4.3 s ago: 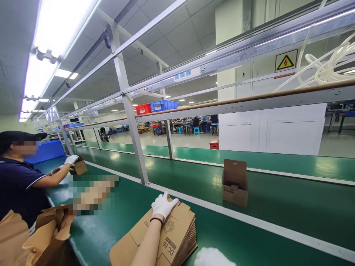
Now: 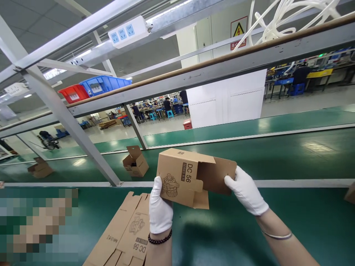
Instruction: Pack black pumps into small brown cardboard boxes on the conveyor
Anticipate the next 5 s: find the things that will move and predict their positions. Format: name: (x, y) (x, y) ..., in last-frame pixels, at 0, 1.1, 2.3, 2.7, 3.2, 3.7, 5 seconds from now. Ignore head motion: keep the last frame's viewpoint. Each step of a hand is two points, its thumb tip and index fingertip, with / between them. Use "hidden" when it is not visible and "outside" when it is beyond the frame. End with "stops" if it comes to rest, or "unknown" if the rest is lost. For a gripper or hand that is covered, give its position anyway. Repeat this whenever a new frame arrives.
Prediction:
small brown cardboard box: (187, 177) (184, 177) (182, 176) (179, 176) (177, 175) (165, 172) (202, 186)
left hand: (156, 177)/(161, 171) (156, 174)/(163, 169) (154, 175)/(161, 169) (151, 174)/(158, 168) (150, 174)/(155, 168) (140, 177)/(145, 169) (185, 179)/(186, 174)
right hand: (223, 174)/(221, 166) (227, 176)/(215, 172) (226, 169)/(215, 175) (224, 171)/(222, 179) (222, 177)/(223, 179) (232, 165)/(232, 157) (226, 183)/(217, 176)

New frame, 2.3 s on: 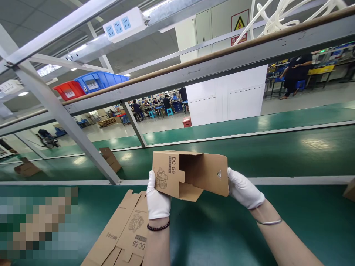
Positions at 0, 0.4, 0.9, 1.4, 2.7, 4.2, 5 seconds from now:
small brown cardboard box: (181, 174) (177, 174) (175, 173) (164, 171) (201, 184) (212, 192) (216, 196)
left hand: (152, 173)/(159, 167) (150, 173)/(156, 166) (148, 173)/(154, 166) (138, 176)/(144, 167) (184, 178)/(185, 172) (198, 201)/(196, 208) (208, 199)/(196, 215)
right hand: (226, 167)/(214, 173) (223, 169)/(221, 177) (221, 175)/(222, 178) (232, 162)/(231, 155) (226, 181)/(216, 174) (226, 192)/(224, 196) (225, 186)/(229, 190)

